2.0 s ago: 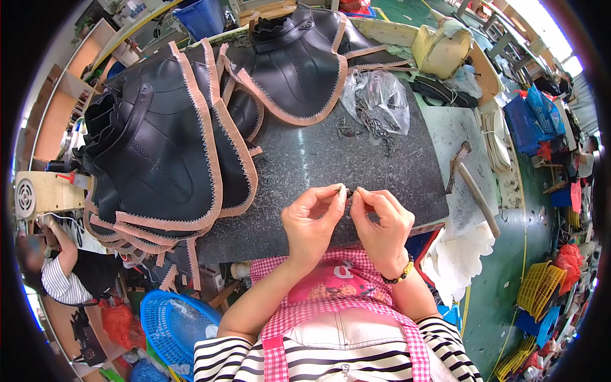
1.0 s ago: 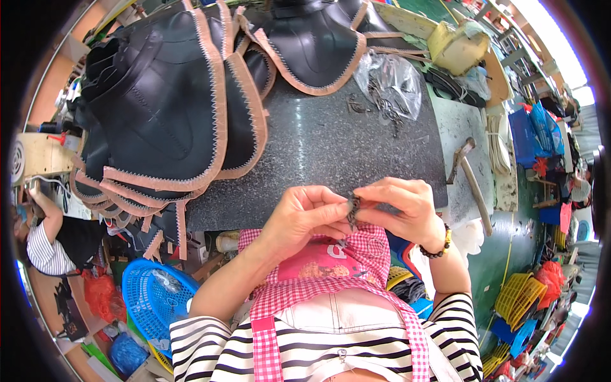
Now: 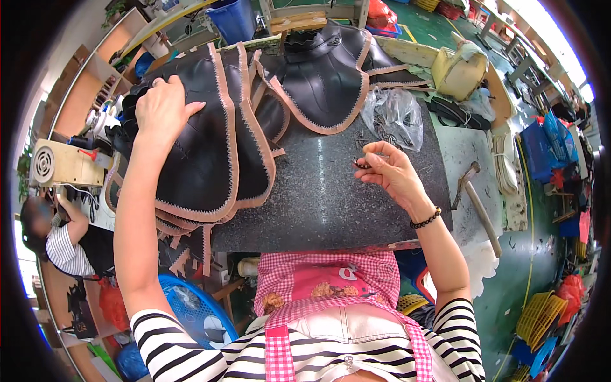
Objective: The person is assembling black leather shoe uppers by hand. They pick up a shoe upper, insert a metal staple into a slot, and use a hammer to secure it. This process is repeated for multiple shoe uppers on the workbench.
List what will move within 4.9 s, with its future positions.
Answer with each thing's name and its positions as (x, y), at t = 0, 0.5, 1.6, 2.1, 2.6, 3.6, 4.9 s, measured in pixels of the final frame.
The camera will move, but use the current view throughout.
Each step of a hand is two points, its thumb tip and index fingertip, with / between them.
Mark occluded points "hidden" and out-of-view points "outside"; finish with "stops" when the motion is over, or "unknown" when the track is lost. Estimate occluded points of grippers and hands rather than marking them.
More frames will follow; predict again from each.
metal chain buckle: (362, 164) (369, 176) (334, 245) (335, 250) (342, 255) (336, 264) (337, 274)
black leather shoe upper: (191, 143) (194, 143) (329, 228) (334, 231) (329, 230) (336, 241) (326, 245)
left hand: (196, 104)/(169, 91) (181, 110)/(159, 91) (317, 258)/(325, 234) (319, 257)/(323, 227) (321, 251)/(319, 221) (322, 262)/(325, 257) (317, 286)/(313, 278)
right hand: (371, 153)/(364, 157) (374, 172)/(370, 162) (346, 245)/(347, 233) (345, 252)/(348, 241) (352, 254)/(352, 243) (344, 263)/(346, 256) (345, 269)/(346, 263)

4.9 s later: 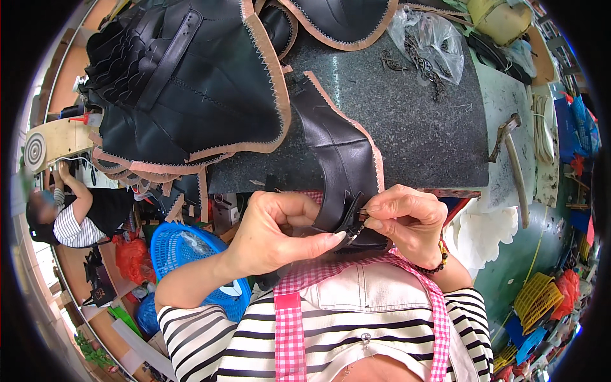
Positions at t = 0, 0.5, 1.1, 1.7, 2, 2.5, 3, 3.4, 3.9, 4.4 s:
metal chain buckle: (356, 227) (351, 230) (356, 237) (360, 250) (364, 250) (368, 261) (368, 248) (367, 236) (366, 219) (364, 227)
black leather shoe upper: (344, 186) (346, 190) (350, 195) (350, 205) (347, 204) (351, 211) (365, 247) (362, 233) (350, 227) (359, 231)
left hand: (330, 242)/(326, 231) (340, 242)/(337, 220) (350, 247)/(347, 236) (352, 260)/(341, 252) (348, 265)/(347, 252) (348, 273)/(346, 264) (334, 270)/(352, 246) (337, 267)/(354, 239) (333, 228)/(342, 209) (355, 226)/(340, 228)
right hand: (367, 221)/(369, 215) (362, 226)/(365, 221) (365, 235)/(367, 228) (368, 250)/(372, 237) (374, 250)/(375, 237) (378, 256)/(381, 250) (403, 241)/(399, 236) (399, 257)/(394, 241) (386, 238)/(378, 211) (371, 237)/(378, 219)

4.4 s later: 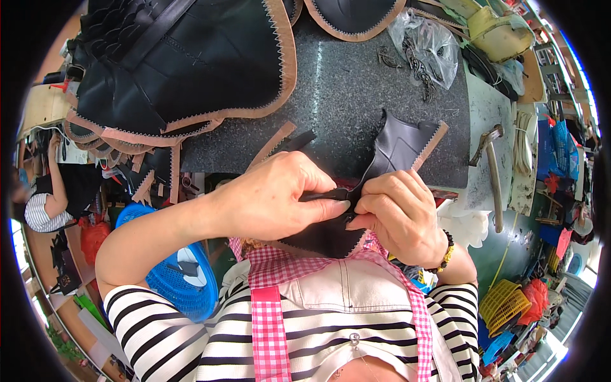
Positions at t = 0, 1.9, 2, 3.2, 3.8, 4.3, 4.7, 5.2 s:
metal chain buckle: (349, 216) hidden hidden (347, 154) (348, 158) (346, 166) (386, 176) hidden
black leather shoe upper: (344, 220) (353, 238) (358, 238) (343, 202) (350, 211) (348, 216) (374, 212) (366, 131)
left hand: (341, 214)/(324, 215) (323, 256)/(339, 234) (323, 251)/(339, 229) (349, 148)/(340, 157) (348, 153)/(345, 161) (349, 158)/(345, 170) (382, 206)/(359, 183) (324, 175)/(340, 149)
right hand: (355, 227)/(364, 208) (372, 253)/(386, 254) (372, 249)/(384, 248) (368, 168)/(371, 154) (365, 171)/(367, 154) (369, 182)/(367, 165) (417, 180)/(421, 150) (367, 151)/(374, 149)

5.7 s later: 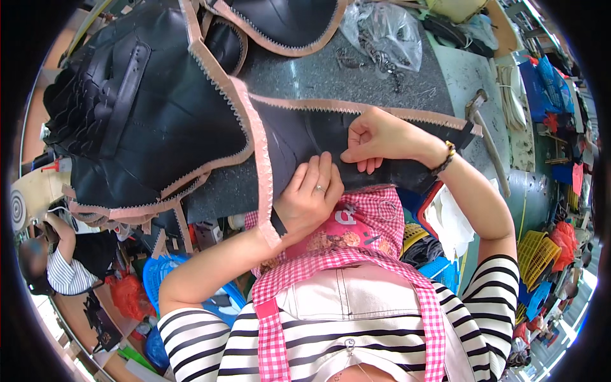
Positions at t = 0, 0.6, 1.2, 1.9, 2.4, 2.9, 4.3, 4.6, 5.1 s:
black leather shoe upper: (329, 143) (354, 146) (353, 146) (359, 140) (349, 140) (342, 135) outside outside outside
wooden-handled hammer: (487, 138) (501, 117) (387, 205) (389, 193) (393, 177) (383, 175) (489, 134) stops
left hand: (323, 192)/(337, 163) (329, 187)/(347, 159) (331, 190)/(347, 163) (333, 190)/(344, 167) (326, 196)/(336, 170) (328, 193)/(331, 175) outside outside (384, 95)/(382, 93)
right hand: (352, 149)/(359, 150) (494, 129)/(492, 128) (385, 213)/(396, 198) (392, 203)/(400, 201) (406, 186)/(405, 168) (395, 184)/(407, 167) (476, 135)/(475, 125) (399, 97)/(403, 88) (394, 85)/(392, 86)

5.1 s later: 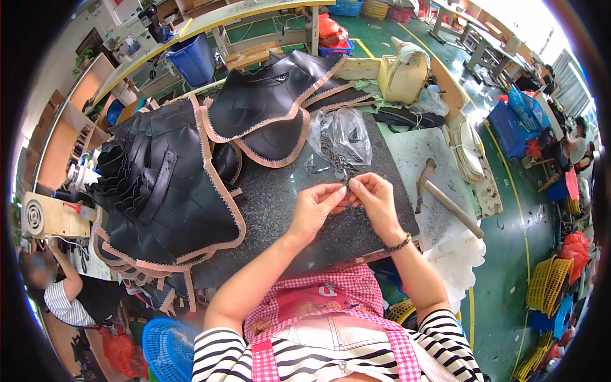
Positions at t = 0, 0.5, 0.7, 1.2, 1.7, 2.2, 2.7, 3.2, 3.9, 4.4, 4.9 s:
metal chain buckle: (347, 189) (325, 213) (323, 222) (313, 237) (317, 246) (316, 255) (318, 255) (327, 251) (319, 259) (304, 279) (315, 281)
left hand: (342, 191)/(344, 189) (324, 215)/(325, 218) (317, 226)/(322, 226) (308, 234)/(312, 235) (313, 239)/(317, 245) (314, 247)/(317, 252) (313, 249)/(317, 252) (321, 258)/(322, 260) (311, 262)/(315, 258) (302, 273)/(300, 265) (301, 275)/(306, 267)
right hand: (351, 181)/(351, 182) (327, 212)/(321, 202) (325, 215)/(320, 212) (323, 231)/(314, 222) (334, 247)/(325, 237) (340, 257)/(336, 249) (327, 253)/(322, 242) (331, 249)/(325, 243) (321, 265)/(323, 260) (310, 281)/(304, 270) (313, 287)/(316, 278)

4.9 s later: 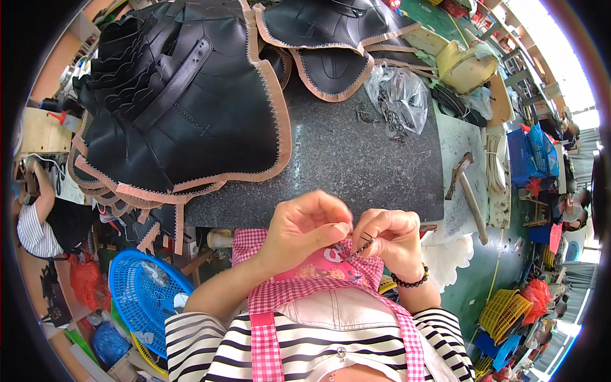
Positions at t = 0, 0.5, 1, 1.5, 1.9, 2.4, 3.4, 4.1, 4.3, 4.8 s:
metal chain buckle: (361, 246) (359, 234) (364, 208) (335, 211) (331, 231) (331, 228) (331, 243) (333, 268) (339, 278) (341, 296)
black leather shoe upper: (205, 115) (205, 115) (207, 111) (307, 188) (312, 198) (314, 202) (314, 211) (318, 227) (318, 235) (303, 248)
left hand: (348, 237)/(354, 227) (345, 226)/(346, 229) (205, 56)/(177, 49) (306, 234)/(313, 187) (309, 254)/(313, 222) (305, 253)/(316, 226) (318, 266)/(316, 242) (329, 286)/(317, 276) (333, 292)/(311, 293) (334, 308)/(324, 301)
right hand: (359, 253)/(361, 243) (357, 230)/(364, 229) (357, 213)/(365, 207) (331, 218)/(334, 210) (329, 237)/(333, 229) (333, 236)/(335, 223) (331, 252)/(334, 238) (337, 275)/(336, 265) (340, 285)/(340, 275) (345, 306)/(339, 294)

